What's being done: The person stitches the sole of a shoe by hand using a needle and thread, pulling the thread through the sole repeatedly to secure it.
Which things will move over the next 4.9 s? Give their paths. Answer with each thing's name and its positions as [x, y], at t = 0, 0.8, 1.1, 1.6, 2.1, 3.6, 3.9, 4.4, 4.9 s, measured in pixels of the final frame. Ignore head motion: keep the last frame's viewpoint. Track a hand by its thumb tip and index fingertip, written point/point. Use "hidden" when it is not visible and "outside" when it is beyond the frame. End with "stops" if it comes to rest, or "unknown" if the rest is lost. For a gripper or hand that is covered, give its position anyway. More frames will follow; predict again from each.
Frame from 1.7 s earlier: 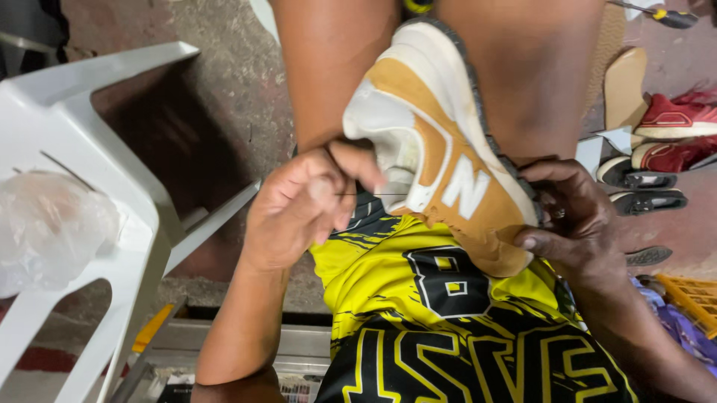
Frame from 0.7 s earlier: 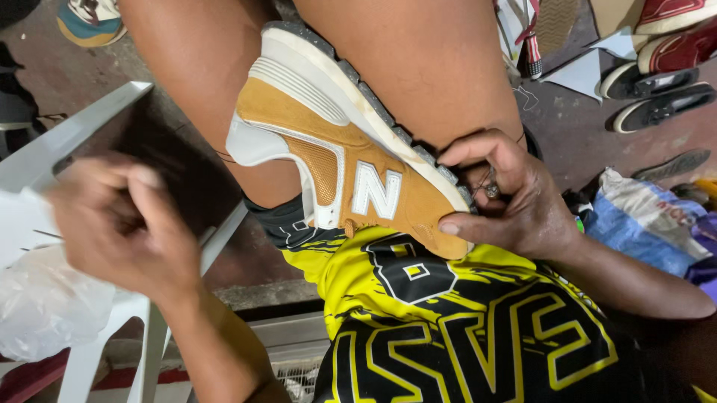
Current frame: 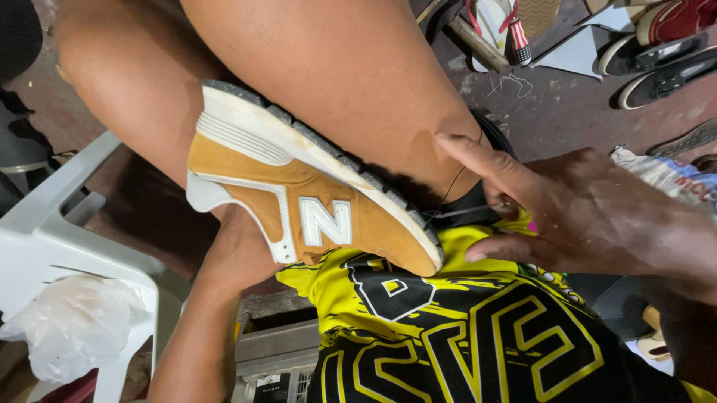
tan and white sneaker: [308, 185] [307, 181] [314, 197] [304, 181] [288, 194] [285, 177] [292, 170] [286, 168] [286, 163]
wooden-handled stitching awl: [482, 207] [488, 136] [437, 160] [453, 164] [467, 160] [409, 221] [418, 219] [406, 215] [397, 216]
black thread: [459, 174] [461, 189] [461, 136] [436, 199] hidden hidden hidden hidden hidden
left hand: [318, 241]/[309, 199] [314, 245]/[308, 198] [327, 272]/[323, 230] [365, 270]/[338, 209] [326, 266]/[296, 214] [372, 254]/[341, 197] [370, 252]/[344, 198] [377, 245]/[348, 203] [382, 238]/[349, 204]
right hand: [473, 263]/[450, 144] [474, 168]/[472, 190] [422, 184]/[438, 203] [453, 186]/[440, 215] [496, 183]/[467, 161] [466, 254]/[408, 218] [477, 232]/[422, 218] [473, 231]/[413, 207] [457, 237]/[423, 201]

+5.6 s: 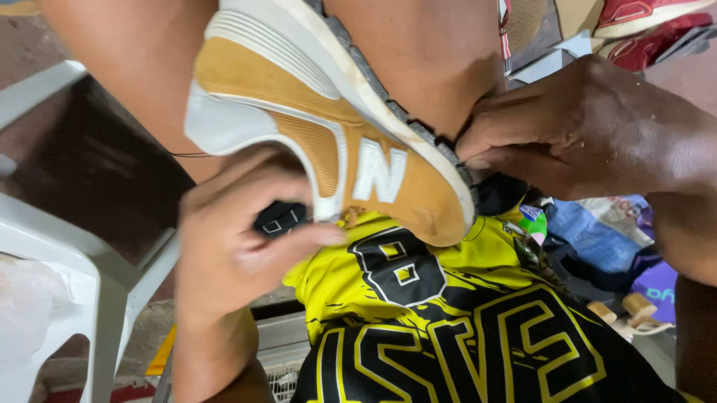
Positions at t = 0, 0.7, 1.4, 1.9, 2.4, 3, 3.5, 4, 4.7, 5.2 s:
tan and white sneaker: [325, 118] [358, 135] [327, 140] [328, 120] [320, 137] [309, 134] [318, 141] [305, 148] [347, 109] [371, 86]
wooden-handled stitching awl: hidden hidden [525, 151] [525, 151] [465, 185] [442, 187] [449, 188] [551, 133] [516, 170] [490, 197]
black thread: hidden [210, 154] [180, 154] [219, 151] [476, 224] [467, 222] [475, 218] [472, 162] [502, 174] [448, 187]
left hand: [332, 221]/[313, 196] [265, 190]/[252, 194] [239, 203]/[249, 216] [332, 181]/[336, 163] [352, 190]/[353, 150] [352, 182]/[354, 153] [353, 176]/[358, 155] [324, 179]/[330, 167] [494, 171]/[484, 155] [452, 189]/[442, 161]
right hand: [487, 164]/[471, 153] [493, 170]/[477, 139] [350, 284]/[349, 253] [376, 282]/[363, 255] [487, 193]/[469, 185] [499, 199]/[457, 173] [501, 201]/[473, 175] [511, 160]/[581, 138] [504, 193]/[546, 157] [467, 201]/[463, 180]

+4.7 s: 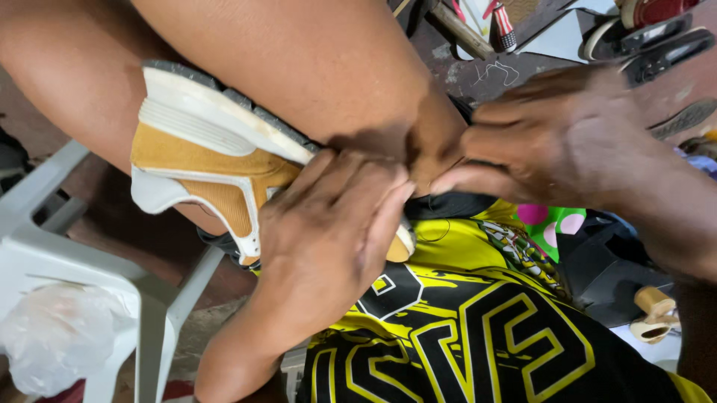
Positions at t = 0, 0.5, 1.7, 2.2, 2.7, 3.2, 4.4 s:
tan and white sneaker: [241, 162] [267, 133] [239, 155] [245, 146] [283, 165] [273, 166] [272, 172]
wooden-handled stitching awl: [457, 173] [432, 204] hidden [439, 194] [441, 183] [427, 184] [446, 190]
black thread: [431, 185] [380, 204] [426, 153] [401, 174] [425, 155] [447, 136] [411, 169]
left hand: [406, 189]/[392, 176] [373, 209]/[353, 187] [412, 243]/[380, 106] [326, 245]/[317, 216] [273, 221]/[259, 224] [258, 224]/[239, 232] [286, 226]/[280, 200]
right hand: [450, 198]/[486, 157] [415, 210]/[406, 191] [518, 153]/[506, 136] [447, 199]/[417, 159] [400, 235]/[399, 165] [391, 237]/[385, 174] [452, 245]/[416, 139]

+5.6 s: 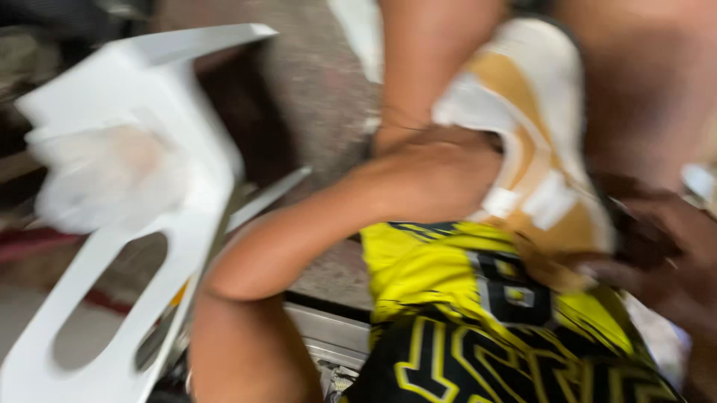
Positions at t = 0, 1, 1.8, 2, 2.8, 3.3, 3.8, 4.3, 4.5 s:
tan and white sneaker: [538, 151] [476, 98] [517, 154] [570, 140] [452, 150] [465, 151] [456, 138] [472, 141] [480, 135]
wooden-handled stitching awl: hidden hidden [657, 212] [681, 203] [566, 245] [525, 250] [538, 242] [535, 244] [543, 238]
black thread: hidden [431, 113] [593, 203] [618, 185] hidden hidden hidden hidden hidden
left hand: [476, 189]/[472, 181] [525, 192]/[528, 168] [448, 206]/[461, 184] [506, 259]/[548, 197] [421, 229]/[414, 114] [433, 230]/[435, 120] [433, 225]/[436, 122] [436, 221]/[441, 116] [452, 219]/[454, 123]
right hand: [591, 261]/[591, 199] [463, 134]/[460, 127] [634, 211]/[623, 227] [666, 206]/[639, 222] [603, 264]/[589, 233] [565, 273]/[545, 242] [582, 278]/[566, 235] [578, 288]/[568, 243] [591, 282]/[579, 237]

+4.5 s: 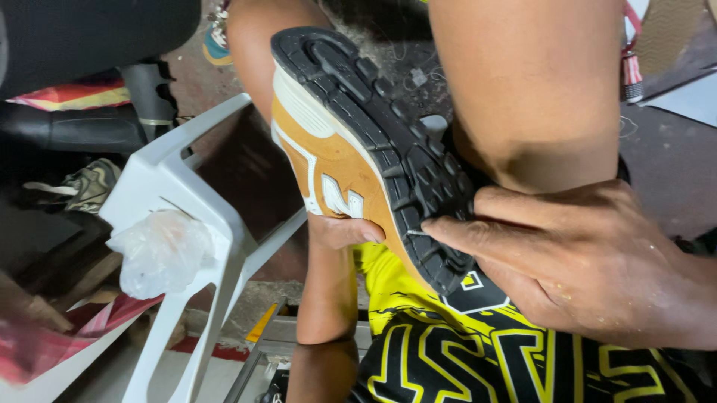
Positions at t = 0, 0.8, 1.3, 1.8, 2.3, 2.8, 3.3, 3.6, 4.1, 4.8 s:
tan and white sneaker: [364, 157] [367, 126] [364, 126] [365, 126] [417, 140] [409, 140] [407, 140] [394, 147] [390, 146] [389, 137]
wooden-handled stitching awl: [423, 233] [468, 192] hidden hidden hidden hidden hidden hidden [559, 175] [559, 175]
black thread: hidden [300, 155] [300, 155] [300, 155] [349, 158] [298, 166] [292, 167] [296, 171] [304, 160] [520, 190]
left hand: [374, 234]/[352, 150] [443, 212]/[415, 162] [445, 214]/[419, 164] [444, 205]/[423, 161] [308, 181]/[305, 183] [376, 216]/[375, 193] [371, 192]/[371, 170] [382, 202]/[376, 191] [378, 173]/[374, 176] [361, 172]/[368, 174]
right hand: [488, 258]/[446, 224] [505, 208]/[476, 186] [518, 206]/[480, 180] [490, 191]/[476, 184] [539, 177]/[521, 170] [549, 172]/[527, 159] [546, 178]/[523, 166] [528, 190]/[503, 165] [402, 272]/[402, 251] [385, 279]/[390, 262]

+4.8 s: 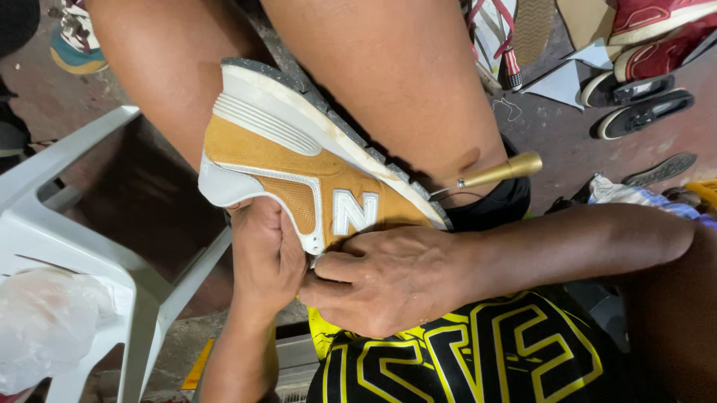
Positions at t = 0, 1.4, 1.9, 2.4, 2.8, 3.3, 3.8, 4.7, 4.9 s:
tan and white sneaker: [314, 162] [301, 167] [305, 178] [312, 172] [299, 171] [298, 143] [318, 155] [297, 140] [291, 141]
wooden-handled stitching awl: [493, 175] [431, 189] [454, 185] [479, 181] [544, 172] [479, 210] [440, 208] [440, 206] [429, 203]
black thread: [459, 196] [223, 204] [225, 211] [453, 193] [450, 183] [466, 191] [384, 229] [402, 218] [395, 211]
left hand: [290, 201]/[298, 200] [329, 229]/[329, 192] [330, 221]/[333, 196] [330, 209]/[334, 195] [247, 243]/[249, 230] [452, 197]/[453, 184] [362, 240]/[366, 227] [440, 248]/[441, 128] [437, 247]/[401, 113]
right hand: [338, 314]/[340, 294] [470, 207]/[447, 182] [469, 223]/[445, 198] [461, 211]/[514, 176] [491, 187]/[558, 168] [475, 241]/[476, 197] [426, 218]/[422, 201] [421, 235]/[430, 215] [411, 219]/[434, 206]

